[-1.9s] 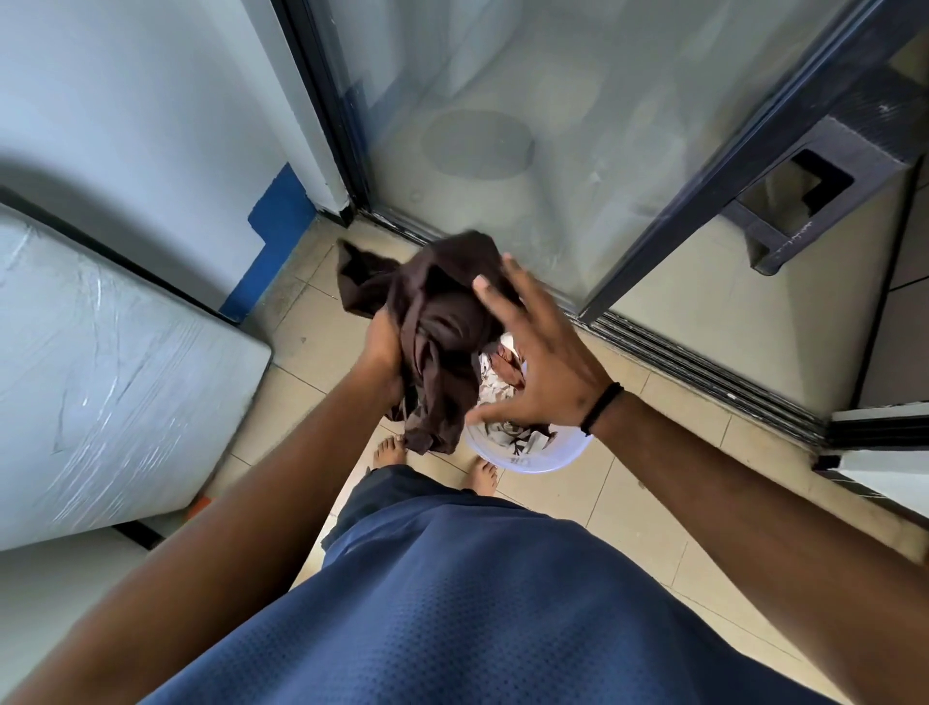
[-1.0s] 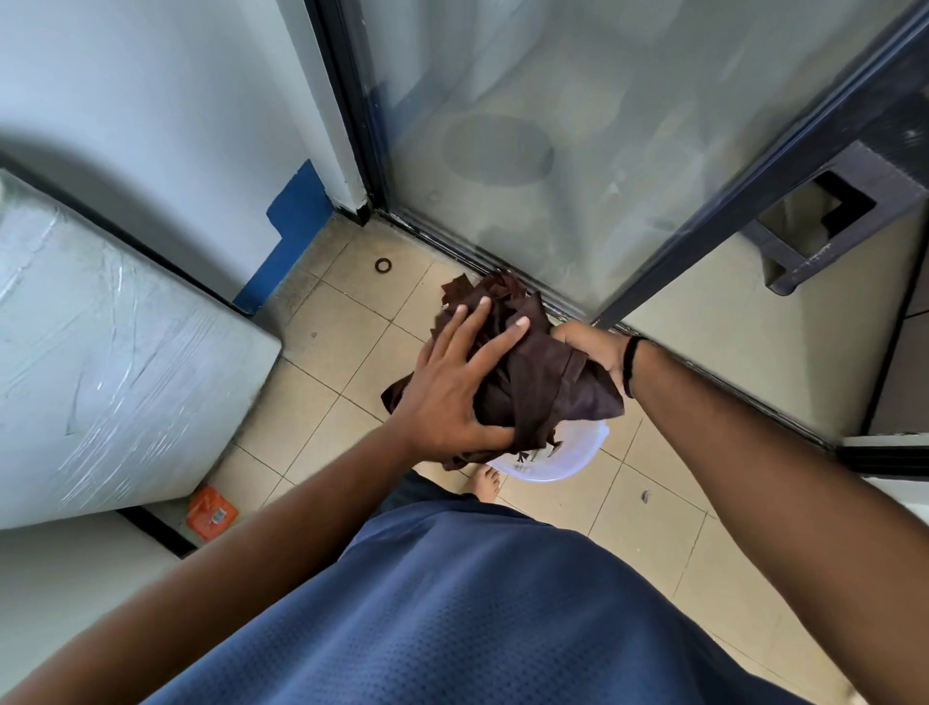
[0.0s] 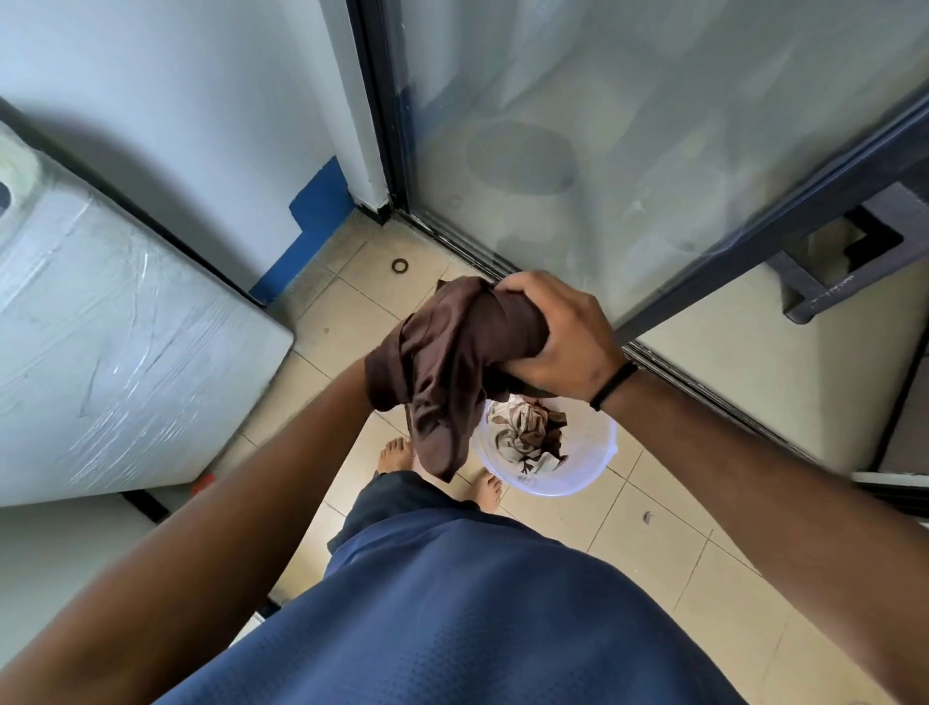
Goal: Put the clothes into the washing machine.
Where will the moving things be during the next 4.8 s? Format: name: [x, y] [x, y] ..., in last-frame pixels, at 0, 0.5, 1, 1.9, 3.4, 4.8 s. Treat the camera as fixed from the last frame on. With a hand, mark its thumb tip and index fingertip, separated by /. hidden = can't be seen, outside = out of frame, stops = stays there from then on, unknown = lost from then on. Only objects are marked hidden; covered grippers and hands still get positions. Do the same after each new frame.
dark brown garment: [453, 356] [494, 328] [408, 343] [177, 353] outside outside
left hand: [445, 309]/[455, 313] [494, 394]/[445, 271] [401, 327]/[365, 277] [162, 382]/[116, 246] outside outside
right hand: [493, 354]/[493, 295] [523, 323]/[497, 323] [496, 269]/[477, 295] [235, 263]/[249, 229] outside outside

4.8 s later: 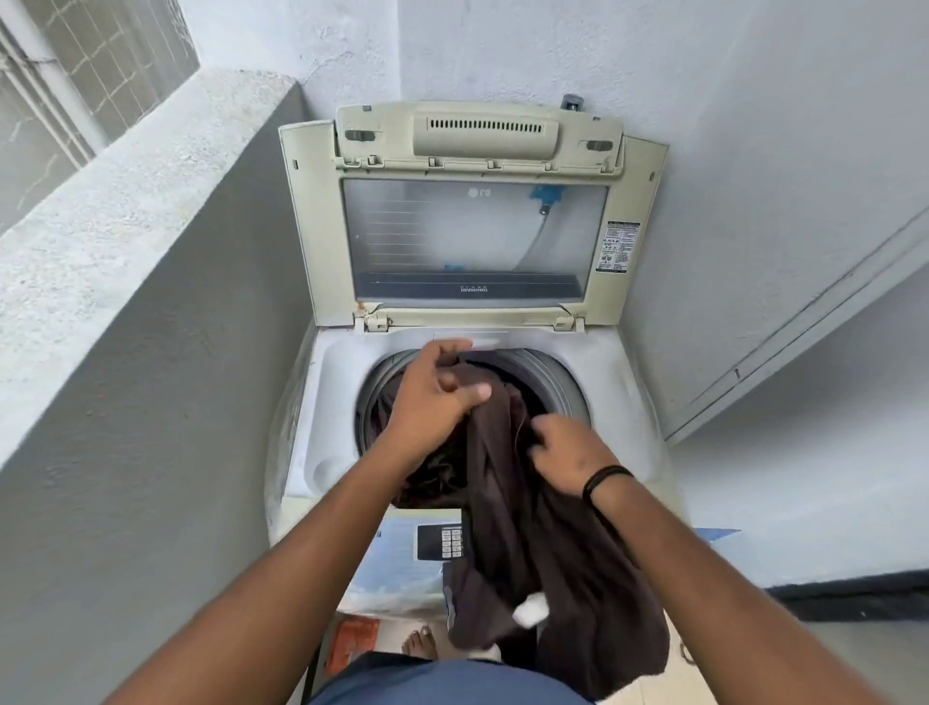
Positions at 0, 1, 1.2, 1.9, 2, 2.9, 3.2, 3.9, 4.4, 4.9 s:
dark brown garment: [523, 516] [466, 429] [476, 435] [487, 374] [499, 328] [464, 440] [475, 416] [466, 435] [458, 433] [454, 435]
left hand: [484, 391]/[469, 349] [393, 367]/[372, 372] [457, 474]/[456, 449] [462, 330]/[460, 322] [454, 313]/[454, 295] [462, 471]/[445, 394] [453, 454]/[440, 388] [440, 488]/[451, 391] [433, 485]/[442, 387] [422, 487]/[432, 400]
right hand: [534, 451]/[538, 451] [546, 392]/[554, 403] [534, 410]/[545, 399] [539, 310]/[518, 291] [562, 295]/[542, 253] [483, 470]/[456, 421] [457, 478]/[454, 436] [496, 461]/[487, 402] [484, 449]/[457, 381] [492, 461]/[444, 415]

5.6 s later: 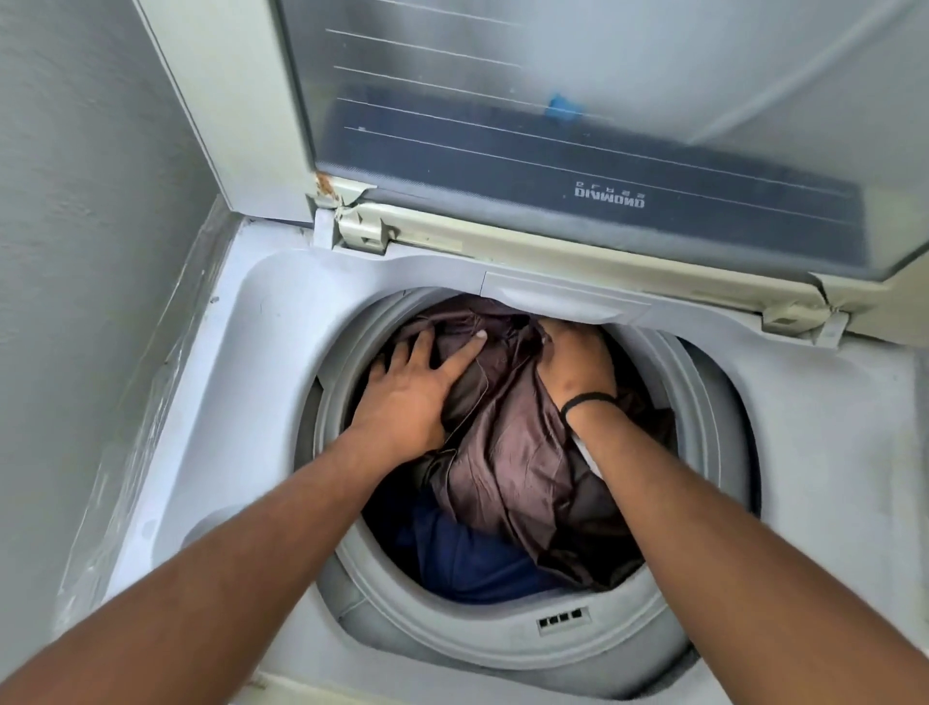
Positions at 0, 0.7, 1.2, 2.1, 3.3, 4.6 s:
dark brown garment: [511, 443] [498, 418] [490, 447] [509, 442] outside hidden
left hand: [438, 424]/[482, 329] [443, 428]/[479, 366] [489, 408]/[494, 330] [485, 516]/[491, 401] outside outside
right hand: [552, 349]/[534, 321] [487, 528]/[466, 446] [489, 428]/[495, 403] [502, 517]/[515, 391] outside outside

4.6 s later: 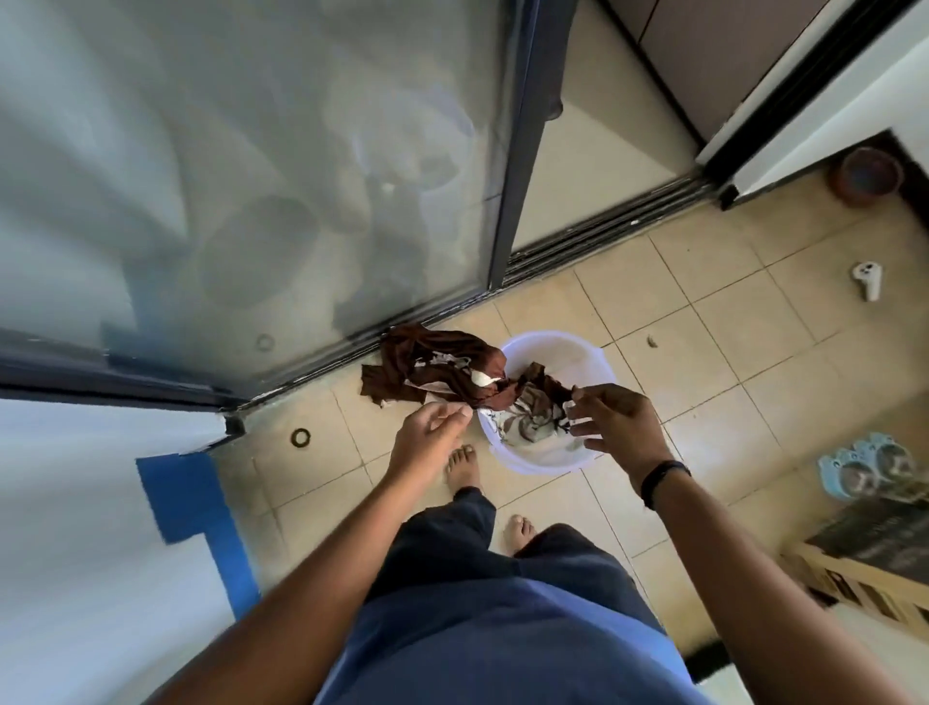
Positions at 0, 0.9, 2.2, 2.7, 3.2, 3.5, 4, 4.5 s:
brown and cream patterned cloth: [464, 378] [480, 379] [501, 379] [537, 399] [530, 440] [554, 441] [543, 443] [499, 438]
left hand: [468, 410]/[465, 416] [523, 398]/[522, 384] [483, 405]/[485, 407] [567, 432]/[544, 369] [509, 409]/[528, 409] [605, 472]/[513, 410] [516, 471]/[522, 469] [465, 420]/[500, 433]
right hand: [578, 403]/[572, 405] [534, 408]/[536, 383] [549, 410]/[543, 412] [562, 359]/[538, 372] [559, 454]/[517, 414] [570, 393]/[564, 370] [535, 382]/[511, 397] [545, 460]/[512, 421]

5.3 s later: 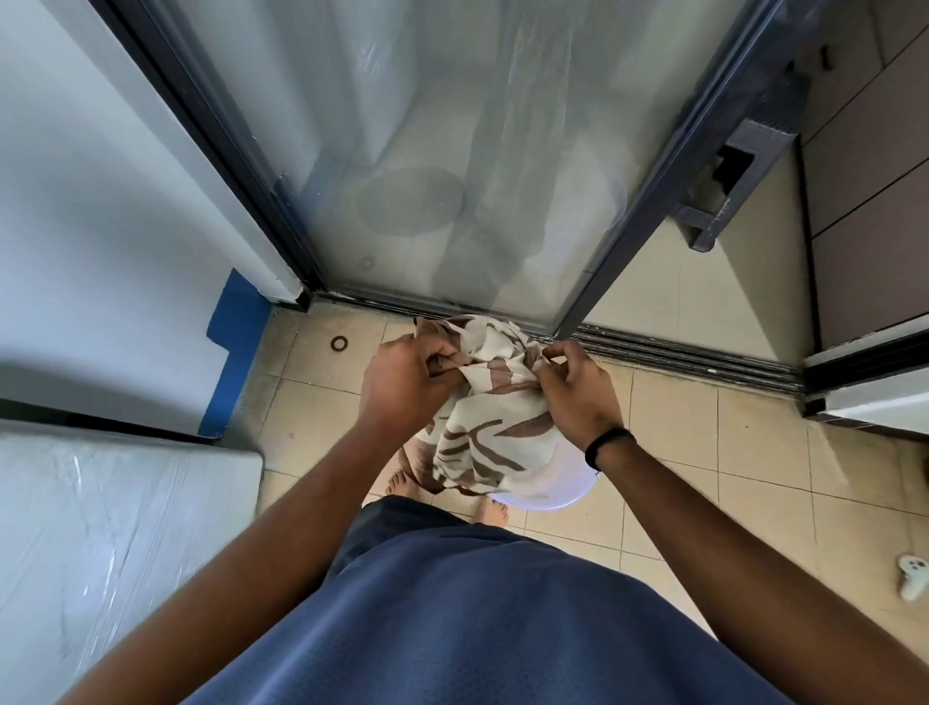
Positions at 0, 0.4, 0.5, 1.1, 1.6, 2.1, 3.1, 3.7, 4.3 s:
brown and cream patterned cloth: [486, 400] [480, 365] [484, 365] [507, 382] [473, 399] [509, 391] [516, 348] [488, 355] [481, 361]
left hand: [463, 370]/[457, 366] [483, 291]/[479, 323] [486, 288]/[496, 305] [504, 407]/[493, 321] [473, 343]/[476, 355] [520, 432]/[504, 326] [524, 327]/[490, 267] [496, 391]/[465, 343] [491, 330]/[509, 315]
right hand: [542, 363]/[545, 356] [467, 394]/[493, 336] [487, 373]/[495, 338] [508, 318]/[496, 334] [476, 418]/[475, 331] [542, 324]/[522, 339] [537, 322]/[541, 315] [513, 332]/[502, 357] [509, 382]/[472, 314]

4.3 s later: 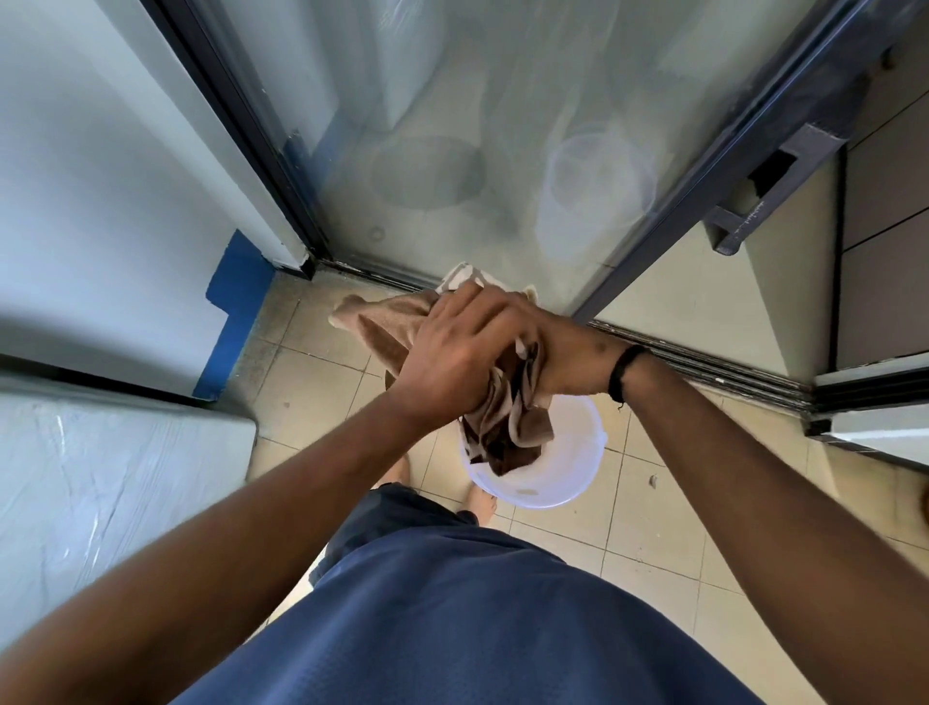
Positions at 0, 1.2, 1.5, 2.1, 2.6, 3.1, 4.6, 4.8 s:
brown and cream patterned cloth: [486, 371] [390, 348] [277, 311] [151, 314] [140, 308] [162, 290] outside outside
left hand: [500, 339]/[521, 326] [395, 327]/[413, 285] [326, 352]/[337, 320] [160, 355]/[48, 250] outside outside/[98, 229] unknown
right hand: [514, 396]/[481, 317] [447, 419]/[434, 406] [347, 376]/[322, 252] [142, 240]/[119, 201] outside [132, 255]/outside unknown

